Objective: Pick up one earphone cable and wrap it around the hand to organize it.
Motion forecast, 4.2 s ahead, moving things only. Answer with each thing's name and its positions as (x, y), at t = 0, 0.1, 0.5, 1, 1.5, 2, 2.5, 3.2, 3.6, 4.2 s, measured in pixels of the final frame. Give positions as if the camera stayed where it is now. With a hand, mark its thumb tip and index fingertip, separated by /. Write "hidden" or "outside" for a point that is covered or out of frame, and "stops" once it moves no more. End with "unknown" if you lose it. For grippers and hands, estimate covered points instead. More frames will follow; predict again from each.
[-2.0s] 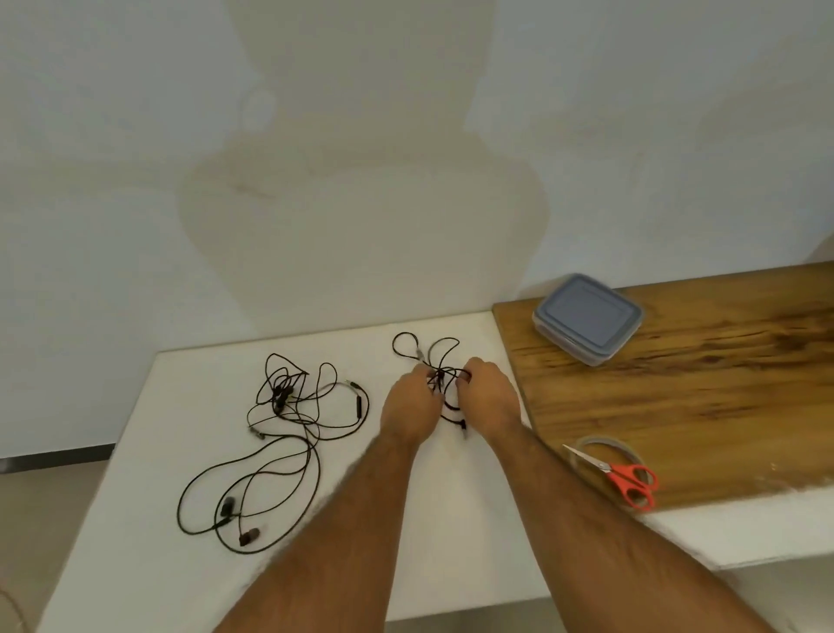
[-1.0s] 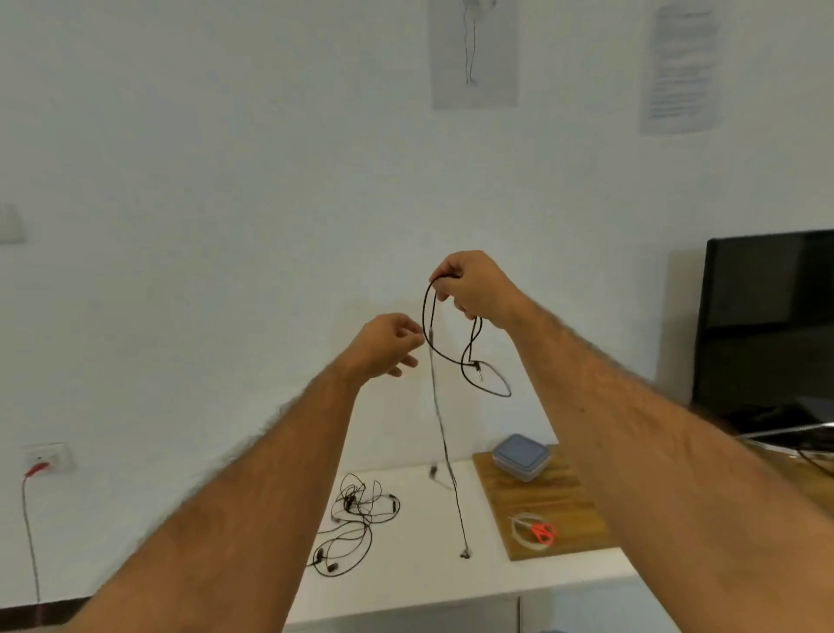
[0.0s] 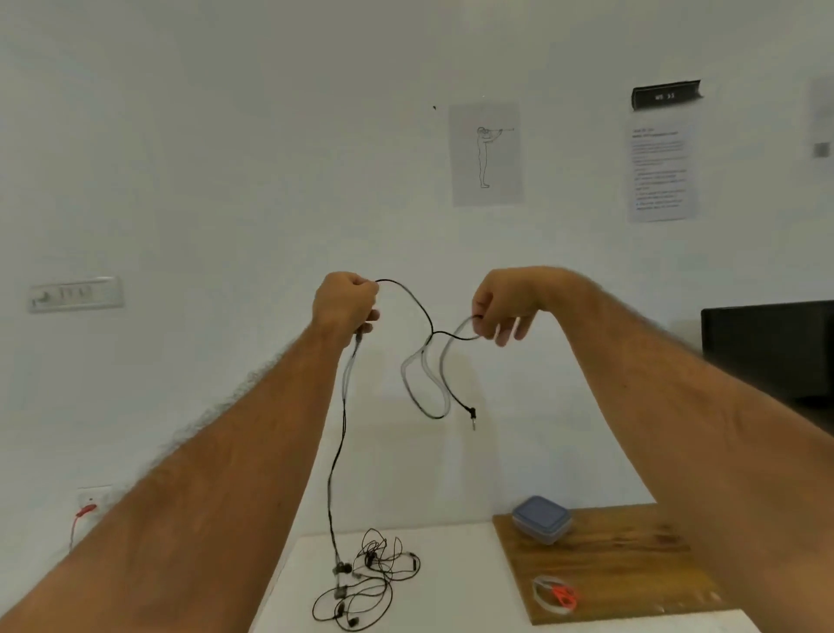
black earphone cable: (424, 339) (427, 333) (425, 317) (400, 355) (436, 410) (460, 405) (493, 411) (440, 405) (458, 404) (498, 392)
left hand: (371, 286)/(376, 295) (341, 298)/(348, 303) (339, 381)/(343, 389) (391, 502)/(388, 508) (398, 295)/(405, 301) (430, 286)/(441, 301) (423, 286)/(442, 313) (423, 229)/(447, 235) (408, 250)/(427, 253) (419, 295)/(432, 314)
right hand: (485, 331)/(483, 331) (506, 337)/(503, 337) (521, 227)/(512, 229) (484, 187)/(474, 189) (450, 259)/(442, 263) (462, 280)/(463, 277) (441, 268)/(446, 269) (416, 306)/(408, 321) (408, 349)/(400, 348) (436, 326)/(435, 333)

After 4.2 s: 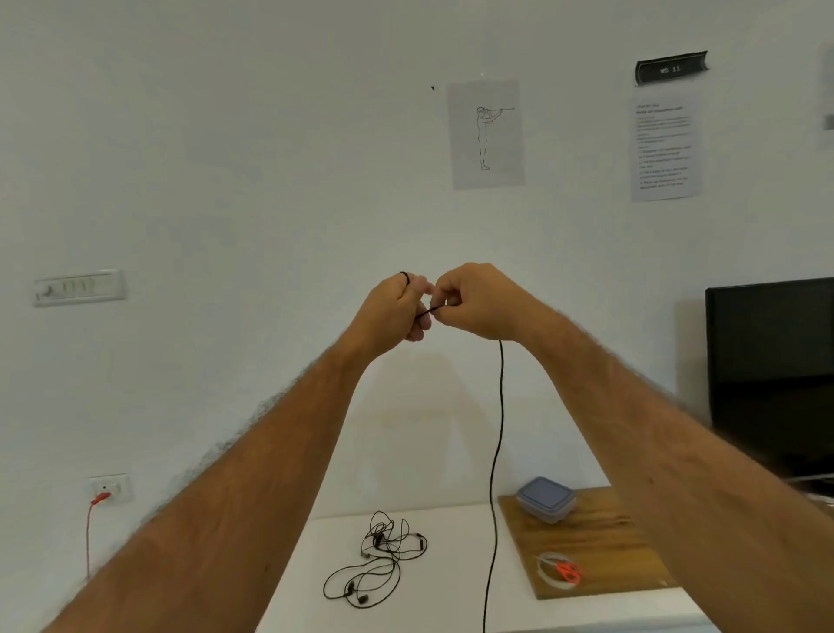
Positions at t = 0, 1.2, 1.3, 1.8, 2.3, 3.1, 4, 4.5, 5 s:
black earphone cable: (500, 372) (446, 346) (438, 345) (439, 371) (439, 383) (449, 384) (432, 409) (443, 422) (442, 400)
left hand: (419, 278)/(432, 297) (433, 284)/(473, 297) (426, 285)/(466, 294) (438, 304)/(457, 318) (446, 325)/(469, 375) (441, 322)/(466, 358) (423, 337)/(477, 409) (439, 349)/(453, 413) (400, 328)/(474, 375)
right hand: (437, 308)/(436, 315) (444, 368)/(436, 385) (441, 377)/(428, 382) (444, 386)/(439, 389) (460, 353)/(457, 353) (454, 401)/(447, 411) (452, 409)/(450, 409) (460, 383)/(451, 381) (450, 422)/(444, 431)

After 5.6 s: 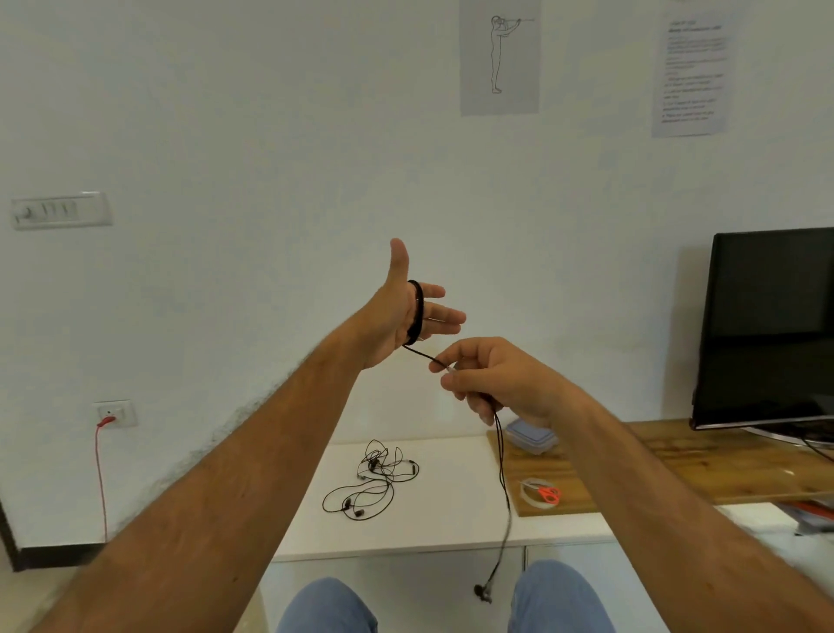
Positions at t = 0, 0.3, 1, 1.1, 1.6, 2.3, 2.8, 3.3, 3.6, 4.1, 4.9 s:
black earphone cable: (416, 317) (421, 334) (454, 337) (458, 330) (450, 310) (426, 317) (442, 349) (449, 360) (458, 353) (447, 345) (427, 401)
left hand: (397, 245)/(447, 294) (421, 259)/(464, 339) (442, 254)/(469, 323) (440, 247)/(479, 316) (412, 234)/(489, 280) (414, 244)/(461, 305) (451, 275)/(469, 352) (463, 279)/(472, 353) (475, 287)/(474, 340) (453, 300)/(438, 337) (420, 363)/(411, 394)
right hand: (442, 380)/(432, 373) (458, 339)/(448, 336) (471, 295)/(469, 292) (471, 298)/(466, 298) (445, 343)/(443, 371) (447, 355)/(443, 364) (471, 313)/(463, 312) (474, 305)/(463, 303) (479, 309)/(468, 305) (465, 326)/(446, 323) (435, 390)/(433, 384)

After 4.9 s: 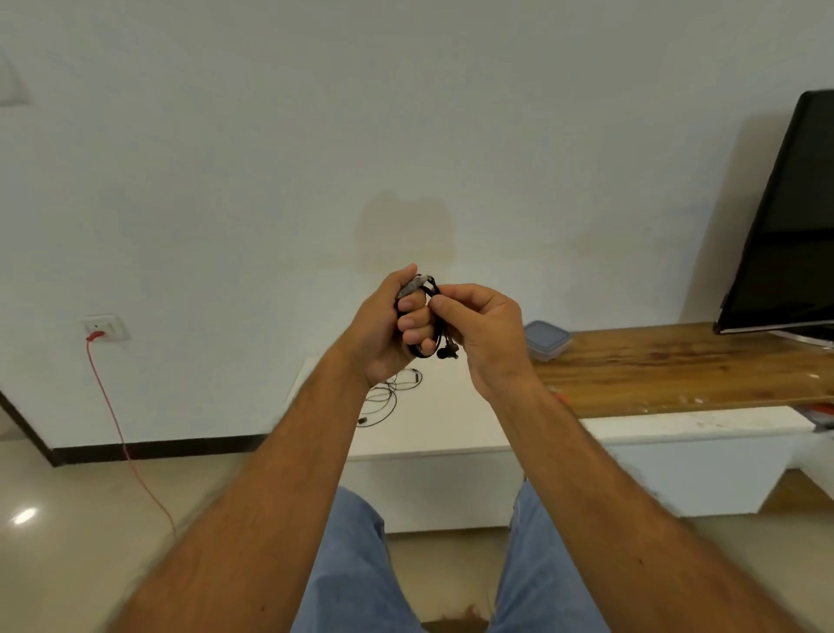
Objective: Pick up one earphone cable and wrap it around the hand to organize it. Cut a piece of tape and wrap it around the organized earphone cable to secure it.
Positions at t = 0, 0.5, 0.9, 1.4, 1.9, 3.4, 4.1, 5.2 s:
black earphone cable: (425, 317) (434, 353) (458, 380) (461, 399) (466, 404) (470, 398) stops
left hand: (416, 269)/(405, 308) (410, 327)/(434, 343) (433, 378)/(450, 389) (452, 406)/(454, 410) (456, 408)/(452, 408) (530, 408)/(524, 398) (520, 400)/(526, 399) (497, 404)/(505, 405)
right hand: (435, 303)/(433, 295) (439, 348)/(438, 341) (464, 381)/(463, 377) (468, 402)/(464, 401) (474, 405)/(473, 409) (553, 405)/(550, 394) (549, 403)/(552, 396) (537, 400)/(546, 401)

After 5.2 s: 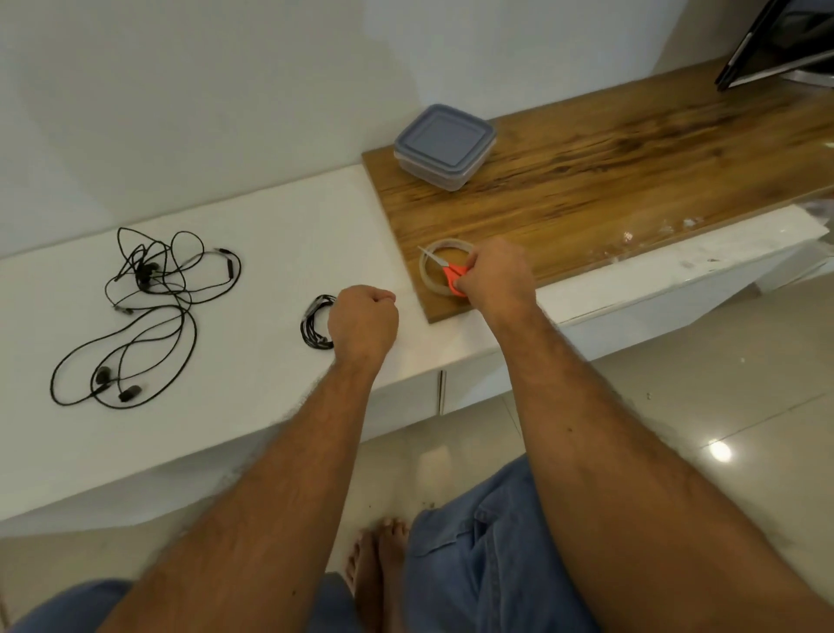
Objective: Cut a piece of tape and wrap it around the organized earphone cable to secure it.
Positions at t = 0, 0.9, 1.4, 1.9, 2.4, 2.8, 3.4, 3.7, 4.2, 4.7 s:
orange-handled scissors: (450, 271) (445, 329) (426, 337) (423, 322) (434, 310) (442, 300) (448, 282) stops
left hand: (379, 303)/(393, 300) (386, 313)/(388, 318) (387, 313)/(391, 315) (386, 317)/(390, 319) (390, 300)/(398, 303) (398, 280)/(408, 276) (391, 276)/(400, 275) (394, 277)/(400, 275) (406, 288)/(397, 281) (389, 290)/(380, 284)
right hand: (448, 280)/(464, 276) (436, 335)/(436, 342) (420, 331)/(415, 353) (418, 329)/(413, 339) (428, 321)/(431, 325) (445, 311)/(447, 314) (455, 292)/(463, 284) (459, 286)/(463, 280) (457, 283)/(462, 282) (451, 280)/(463, 281)

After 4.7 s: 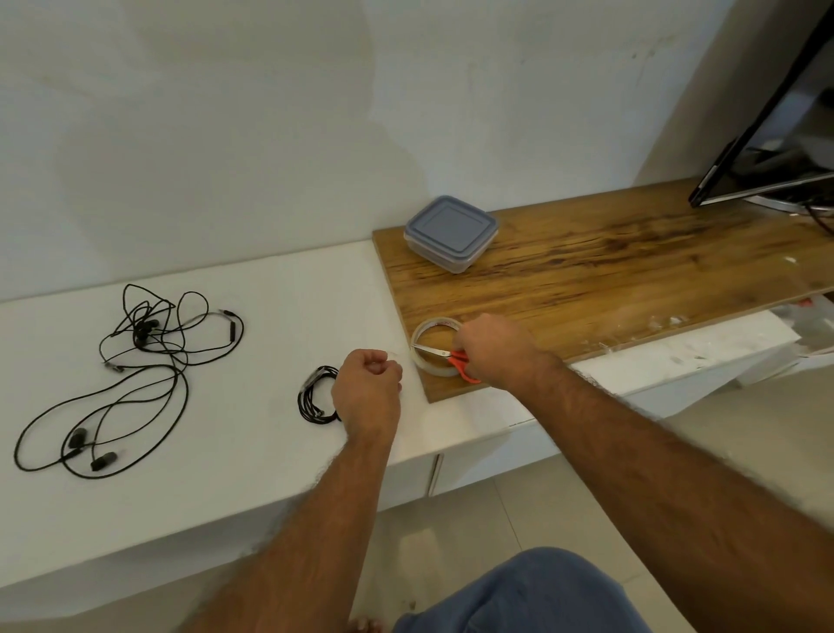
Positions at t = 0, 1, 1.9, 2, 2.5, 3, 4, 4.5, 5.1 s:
piece of clear tape: (390, 359) (400, 366) (408, 352) (407, 350) (409, 361) (363, 341) (311, 380) (322, 372) (340, 377)
left hand: (392, 365)/(385, 358) (404, 375)/(390, 351) (406, 351)/(398, 330) (404, 353)/(394, 334) (413, 360)/(381, 337) (335, 363)/(357, 340) (295, 387)/(305, 387) (306, 364)/(316, 370) (334, 367)/(341, 378)
right hand: (455, 359)/(465, 360) (451, 358)/(464, 358) (459, 355)/(456, 351) (460, 357)/(458, 352) (462, 357)/(455, 348) (369, 351)/(378, 324) (323, 376)/(319, 386) (337, 364)/(333, 373) (336, 377)/(347, 389)

